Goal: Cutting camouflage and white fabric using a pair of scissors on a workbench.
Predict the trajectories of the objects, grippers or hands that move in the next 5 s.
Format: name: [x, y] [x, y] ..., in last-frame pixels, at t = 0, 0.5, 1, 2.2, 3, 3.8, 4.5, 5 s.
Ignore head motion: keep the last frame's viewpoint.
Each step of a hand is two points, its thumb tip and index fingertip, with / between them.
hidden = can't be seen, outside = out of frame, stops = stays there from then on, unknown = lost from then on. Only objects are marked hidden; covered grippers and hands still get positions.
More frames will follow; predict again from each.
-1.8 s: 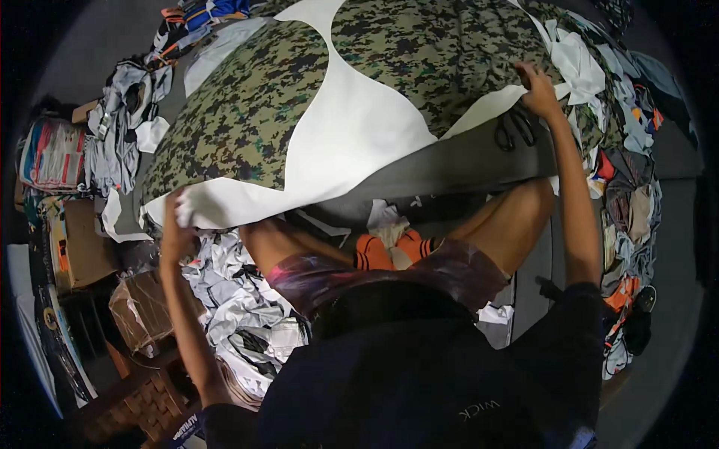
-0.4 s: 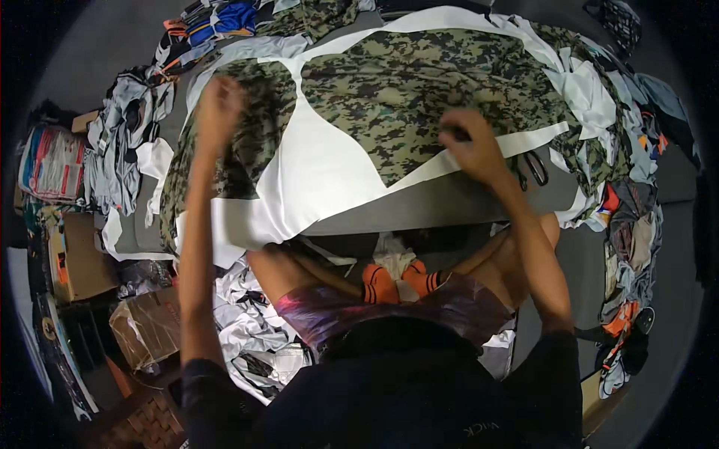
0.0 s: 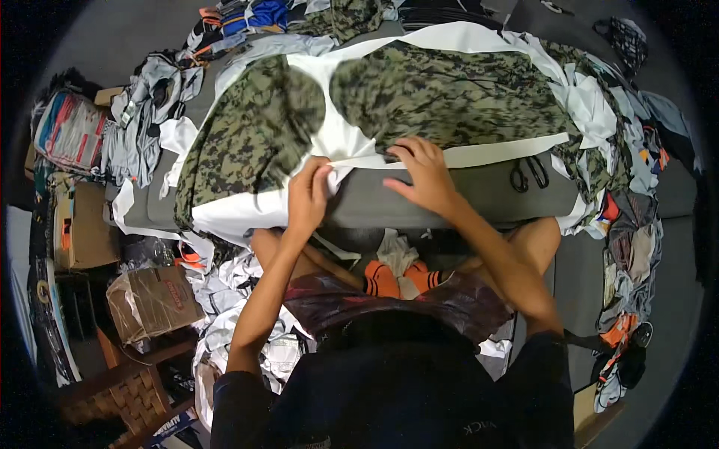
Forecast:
camouflage and white fabric sheet: [354, 112] [359, 92] [305, 13] [373, 104] [383, 101] [362, 117] stops
large black scissors: [527, 168] [527, 168] [527, 168] [526, 168] [502, 255] [434, 242] [434, 236] [427, 235]
left hand: [338, 183]/[330, 172] [151, 150]/[155, 131] [54, 172]/[53, 155] [136, 226]/[136, 210] [317, 193]/[316, 185] [342, 192]/[344, 184] [388, 176]/[381, 143] [390, 179]/[374, 141]
right hand: [409, 168]/[405, 145] [567, 93]/[553, 63] [607, 56]/[596, 33] [523, 167]/[534, 159] [494, 286]/[492, 283] [441, 274]/[446, 280] [442, 252]/[455, 270] [434, 254]/[450, 268]

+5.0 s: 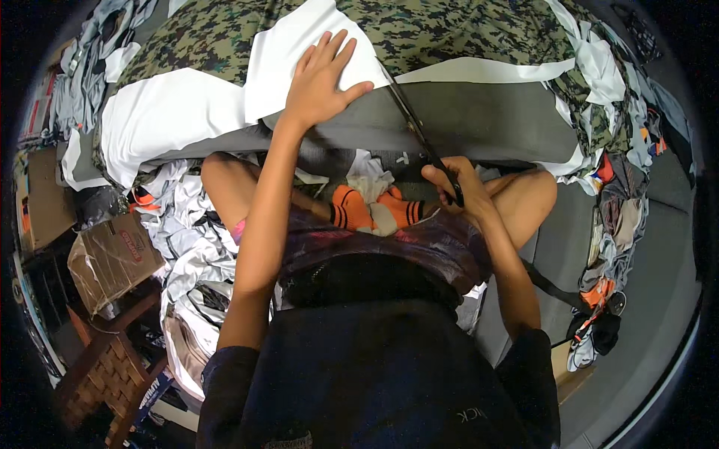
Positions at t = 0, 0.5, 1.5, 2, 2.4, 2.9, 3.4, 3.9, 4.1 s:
large black scissors: [422, 137] [421, 139] [419, 148] [418, 154] [412, 143] [407, 134] [399, 136] stops
right hand: [421, 170]/[439, 191] [421, 174]/[439, 194] [418, 185]/[434, 207] [415, 195]/[430, 217] [408, 184]/[420, 208] [405, 172]/[421, 199] [391, 170]/[412, 201] stops

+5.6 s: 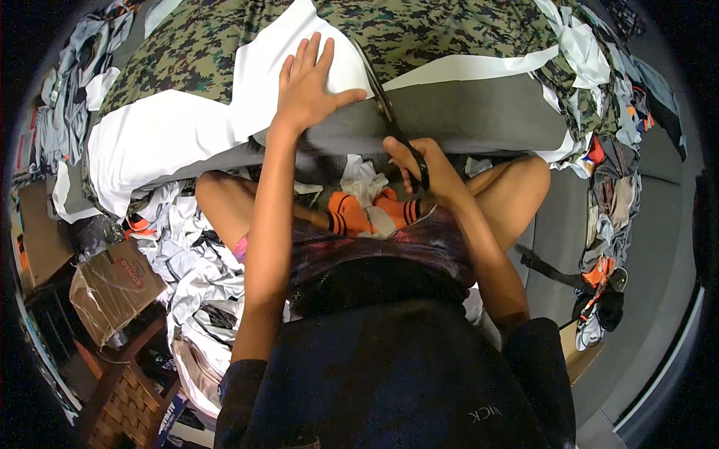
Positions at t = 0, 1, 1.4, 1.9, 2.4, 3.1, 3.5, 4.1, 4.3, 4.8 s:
large black scissors: [391, 119] [394, 122] [396, 121] [401, 128] [392, 99] [388, 100] [387, 99] [394, 97] stops
right hand: [387, 145]/[409, 178] [390, 150]/[414, 181] [394, 150]/[418, 179] [409, 157]/[426, 186] [398, 121]/[420, 151] [389, 121]/[412, 152] [388, 122]/[413, 152] [398, 118]/[422, 147] stops

